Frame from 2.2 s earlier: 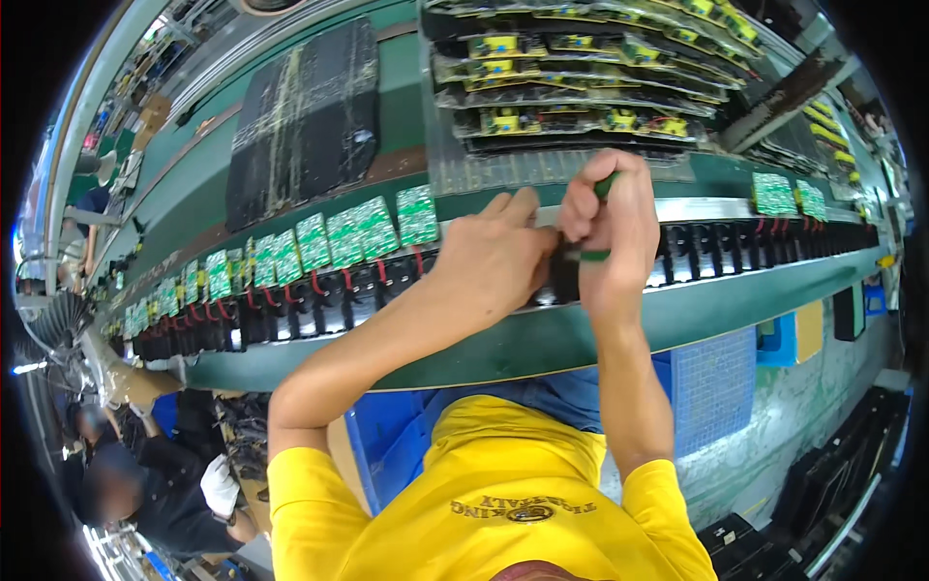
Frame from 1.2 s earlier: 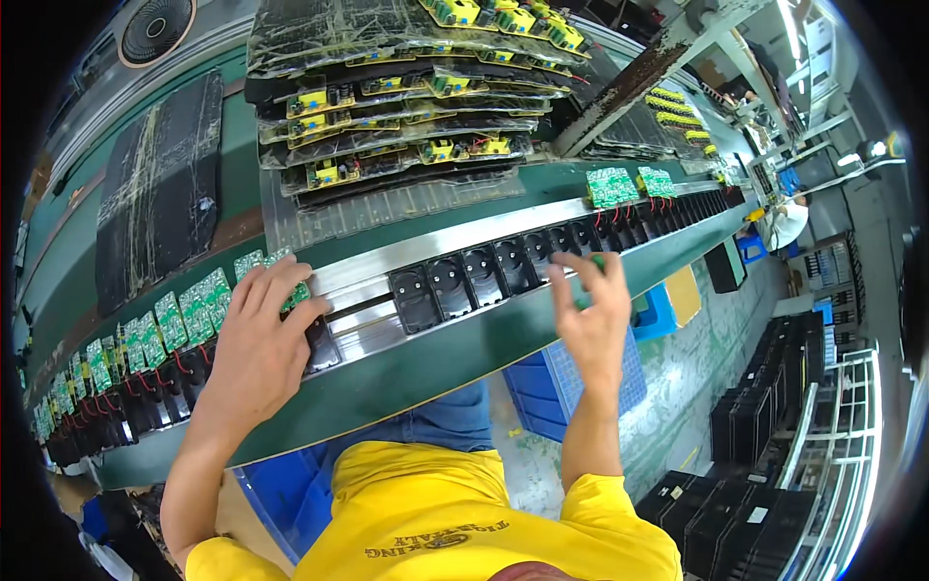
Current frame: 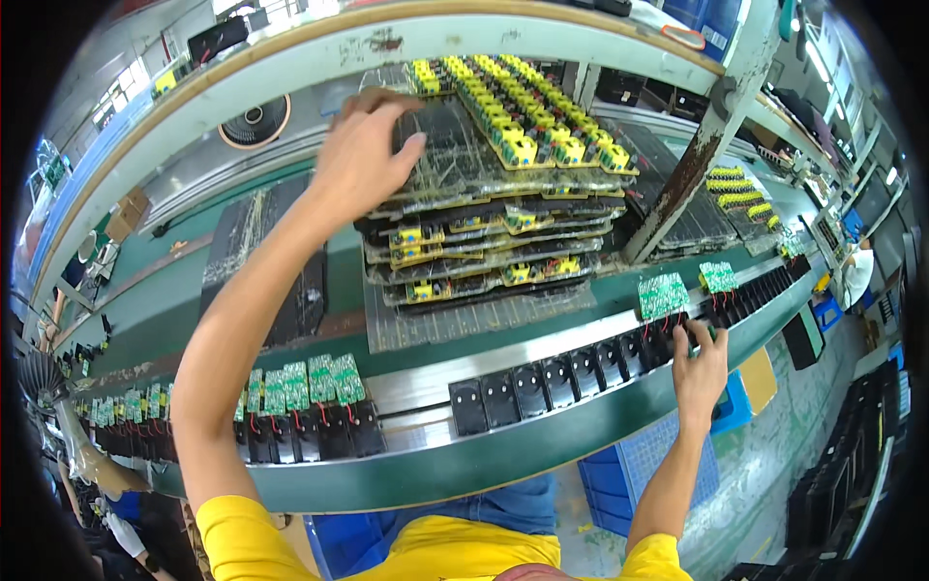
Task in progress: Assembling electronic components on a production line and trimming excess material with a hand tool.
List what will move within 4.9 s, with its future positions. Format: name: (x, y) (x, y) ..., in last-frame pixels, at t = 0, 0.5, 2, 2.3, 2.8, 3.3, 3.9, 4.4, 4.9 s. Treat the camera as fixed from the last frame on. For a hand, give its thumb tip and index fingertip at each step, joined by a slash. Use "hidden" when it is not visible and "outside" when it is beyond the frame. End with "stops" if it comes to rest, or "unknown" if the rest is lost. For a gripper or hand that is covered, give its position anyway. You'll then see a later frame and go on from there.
green-handled cutting pliers: (694, 349) (685, 384) (540, 412) (561, 412) (509, 430) (508, 430) (508, 430) (521, 399) (481, 372)
green and yellow circuit board: hidden hidden (420, 428) (418, 405) (417, 393) (418, 391) (429, 397) (418, 400) (429, 403)
left hand: (407, 141)/(407, 108) (426, 109)/(417, 96) (465, 425)/(469, 417) (452, 412)/(448, 408) (434, 394)/(428, 389) (431, 392)/(429, 388) (436, 396)/(434, 390) (431, 406)/(436, 399) (437, 400)/(443, 399)
right hand: (680, 331)/(687, 326) (654, 379)/(663, 364) (495, 430)/(494, 418) (501, 428)/(508, 403) (481, 434)/(485, 417) (481, 435)/(484, 418) (482, 435)/(484, 418) (518, 372)/(489, 356) (524, 313)/(484, 330)

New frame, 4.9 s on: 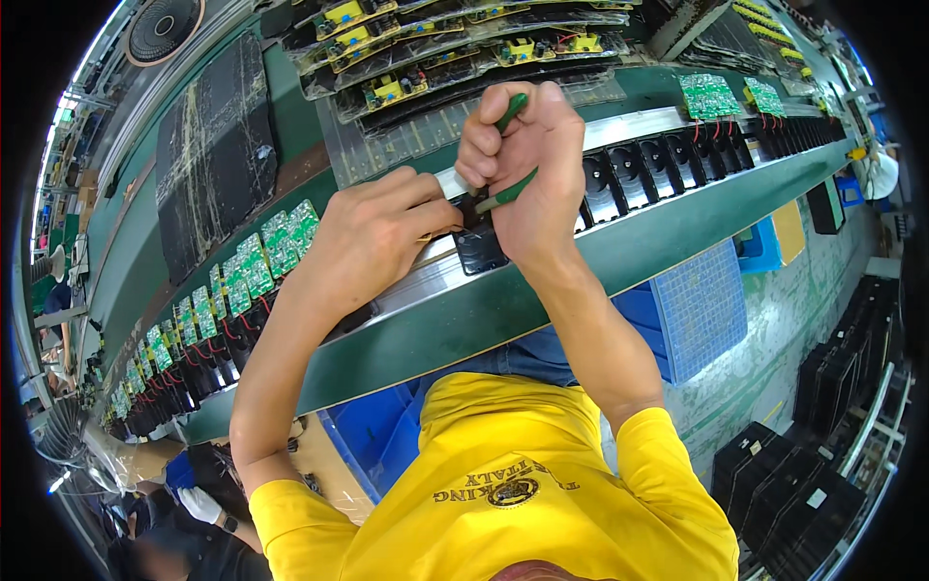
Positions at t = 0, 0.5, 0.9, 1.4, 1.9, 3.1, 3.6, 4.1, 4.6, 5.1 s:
green-handled cutting pliers: (491, 177) (474, 201) (569, 244) (549, 252) (549, 253) (516, 181) (535, 197) (526, 257) (746, 179) (729, 162)
green and yellow circuit board: (427, 235) (417, 234) (434, 223) (430, 225) (441, 226) hidden hidden hidden (351, 222) (335, 217)
black plastic adapter housing: (478, 240) (478, 240) (478, 240) (478, 240) (478, 240) (478, 240) (478, 240) (478, 240) (380, 284) (380, 281)
left hand: (437, 229)/(445, 226) (434, 225)/(437, 223) (448, 226)/(445, 221) (450, 217)/(449, 213) (459, 213)/(457, 212) (484, 218)/(476, 210) (477, 222)/(471, 212) (480, 177)/(490, 139) (358, 266)/(382, 235) (259, 113)/(266, 72)
right hand: (545, 87)/(486, 117) (483, 105)/(458, 132) (520, 257)/(511, 226) (516, 260)/(513, 247) (517, 261)/(515, 248) (542, 93)/(509, 123) (523, 153)/(500, 128) (507, 264)/(491, 246) (719, 152)/(724, 148) (713, 144)/(716, 149)

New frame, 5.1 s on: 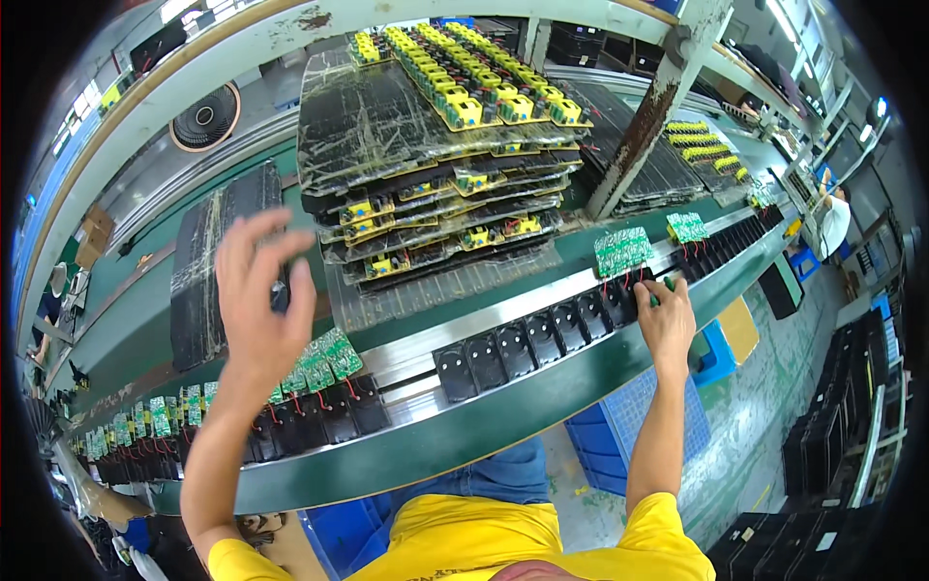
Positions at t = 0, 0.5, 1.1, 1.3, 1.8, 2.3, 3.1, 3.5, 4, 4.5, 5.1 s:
green-handled cutting pliers: (656, 298) (636, 200) (591, 167) (591, 160) (582, 160) (580, 159) (583, 158) (580, 159) (574, 156) (578, 150) (647, 325)
circuit board with yellow transformer: hidden hidden hidden hidden hidden hidden hidden hidden (384, 99) (416, 151) (412, 132)
circuit board with yellow transformer: hidden hidden hidden hidden hidden hidden hidden hidden hidden (375, 139) (369, 121)
left hand: (301, 268)/(311, 240) (296, 34)/(315, 24) (257, 57)/(290, 26) (250, 50)/(291, 13) (249, 65)/(283, 30) (242, 55)/(288, 14) (250, 67)/(299, 21) (242, 49)/(291, 7) (283, 37)/(327, 23) (409, 104)/(400, 98) (329, 100)/(319, 90)
right hand: (641, 287)/(645, 290) (597, 197)/(600, 172) (566, 171)/(557, 148) (568, 168)/(559, 143) (565, 166)/(555, 144) (565, 171)/(554, 145) (563, 165)/(555, 142) (562, 165)/(554, 142) (565, 165)/(556, 146) (571, 164)/(562, 138) (601, 329)/(594, 297)

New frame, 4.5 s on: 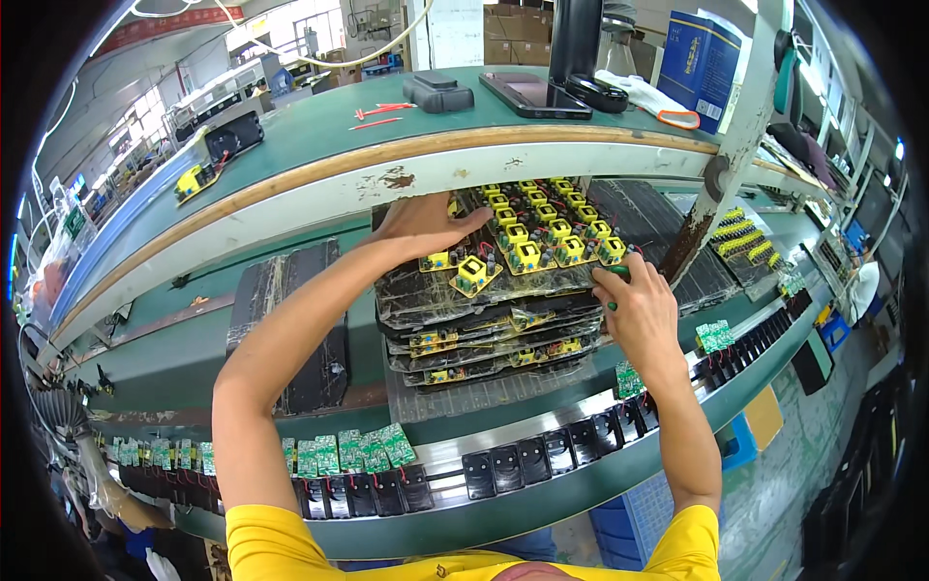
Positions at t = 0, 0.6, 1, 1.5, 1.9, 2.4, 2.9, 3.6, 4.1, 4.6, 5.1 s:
green-handled cutting pliers: (615, 279) (657, 442) (549, 468) (529, 469) (520, 477) (530, 492) (514, 493) (518, 492) (520, 491) (500, 453) (484, 449)
green and yellow circuit board: hidden (383, 207) (474, 487) (449, 494) (433, 496) (436, 466) (437, 460) (440, 461) (444, 462) (441, 474) hidden
left hand: (468, 223)/(459, 212) (397, 218)/(387, 205) (483, 494)/(477, 466) (468, 488)/(465, 482) (447, 478)/(457, 474) (454, 466)/(454, 461) (452, 459)/(446, 456) (451, 461)/(445, 458) (456, 463)/(452, 459) (455, 468)/(459, 465) (455, 467)/(459, 464)
right hand: (609, 292)/(603, 268) (618, 444)/(615, 420) (502, 481)/(494, 455) (484, 490)/(484, 489) (494, 489)/(493, 493) (503, 498)/(504, 482) (495, 494)/(494, 485) (496, 493)/(493, 484) (492, 496)/(490, 472) (536, 398)/(492, 418) (507, 396)/(480, 418)

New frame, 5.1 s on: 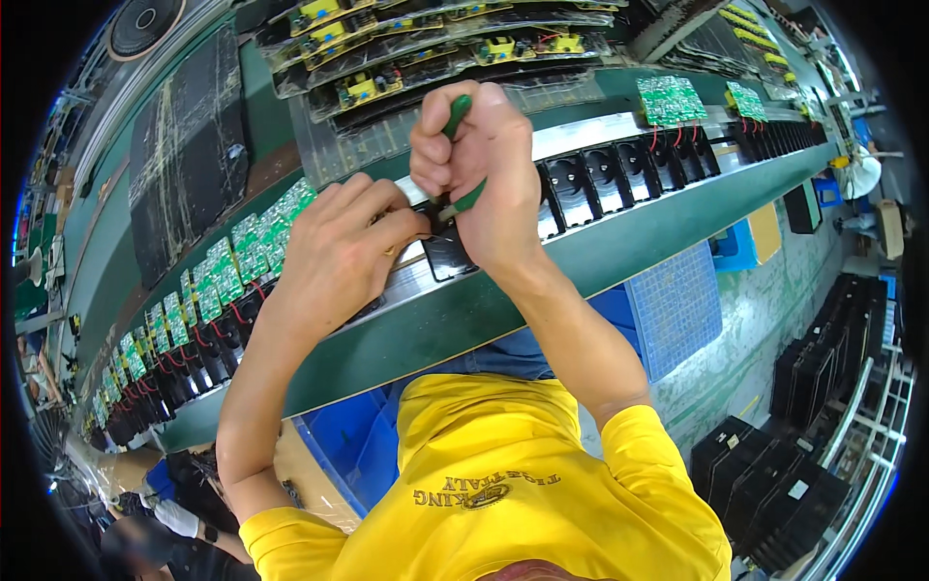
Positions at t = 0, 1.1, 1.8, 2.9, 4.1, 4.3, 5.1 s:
green-handled cutting pliers: (450, 189) (521, 263) (523, 263) hidden (584, 312) (582, 311) (677, 313)
green and yellow circuit board: hidden (400, 218) (403, 224) (421, 210) (370, 224) (356, 219) (415, 233)
left hand: (411, 237)/(416, 231) (432, 220)/(427, 224) (428, 220)/(425, 220) (431, 224)/(432, 220) (403, 224)/(407, 217) (392, 218)/(394, 212) (432, 223)/(427, 223)
right hand: (483, 85)/(436, 131) (491, 271)/(487, 261) (490, 270)/(486, 260) unknown

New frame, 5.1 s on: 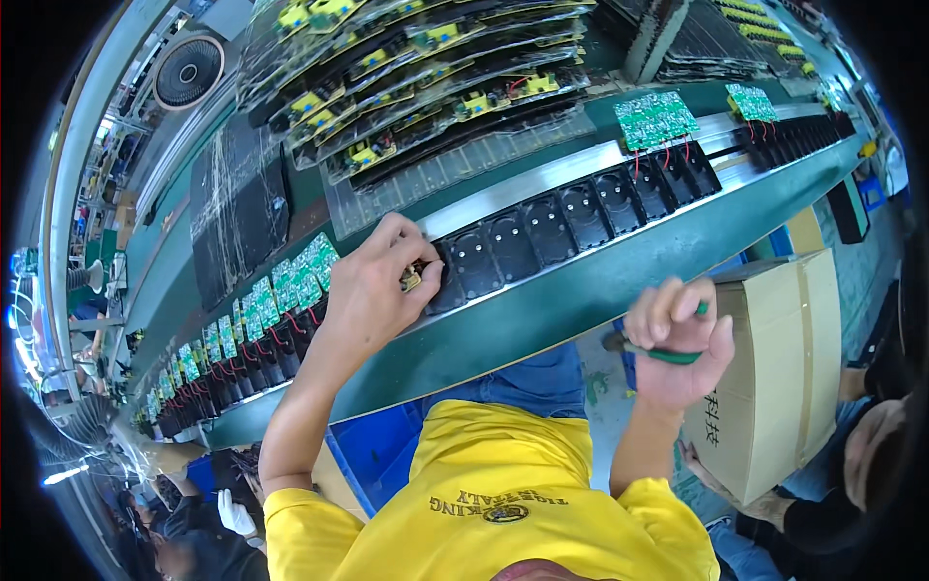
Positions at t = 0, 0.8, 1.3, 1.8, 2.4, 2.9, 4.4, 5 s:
green-handled cutting pliers: (660, 346) (434, 238) (430, 222) (487, 297) (514, 323) (380, 353) (398, 387) (361, 398)
green and yellow circuit board: (322, 256) (322, 256) (322, 256) (322, 256) (322, 256) (322, 256) (336, 247) (213, 319)
black plastic adapter housing: hidden hidden hidden (360, 313) (360, 313) (360, 313) (368, 299) (278, 357)
green and yellow circuit board: (411, 277) (417, 278) (405, 279) (420, 214) (348, 240) (249, 317) (346, 248) (218, 317)
black plastic adapter housing: (443, 280) (443, 280) (443, 280) (443, 280) (392, 310) (275, 361) (377, 301) (285, 358)
left hand: (429, 268)/(424, 268) (435, 280)/(430, 277) (422, 276)/(420, 262) (422, 224)/(426, 201) (408, 296)/(413, 254) (425, 368)/(358, 310) (398, 357)/(349, 337) (369, 376)/(327, 371)
right hand: (727, 315)/(675, 310) (438, 162)/(411, 188) (390, 236)/(371, 205) (477, 308)/(463, 298) (468, 342)/(444, 291) (293, 406)/(241, 256) (347, 278)/(318, 230) (214, 345)/(206, 293)

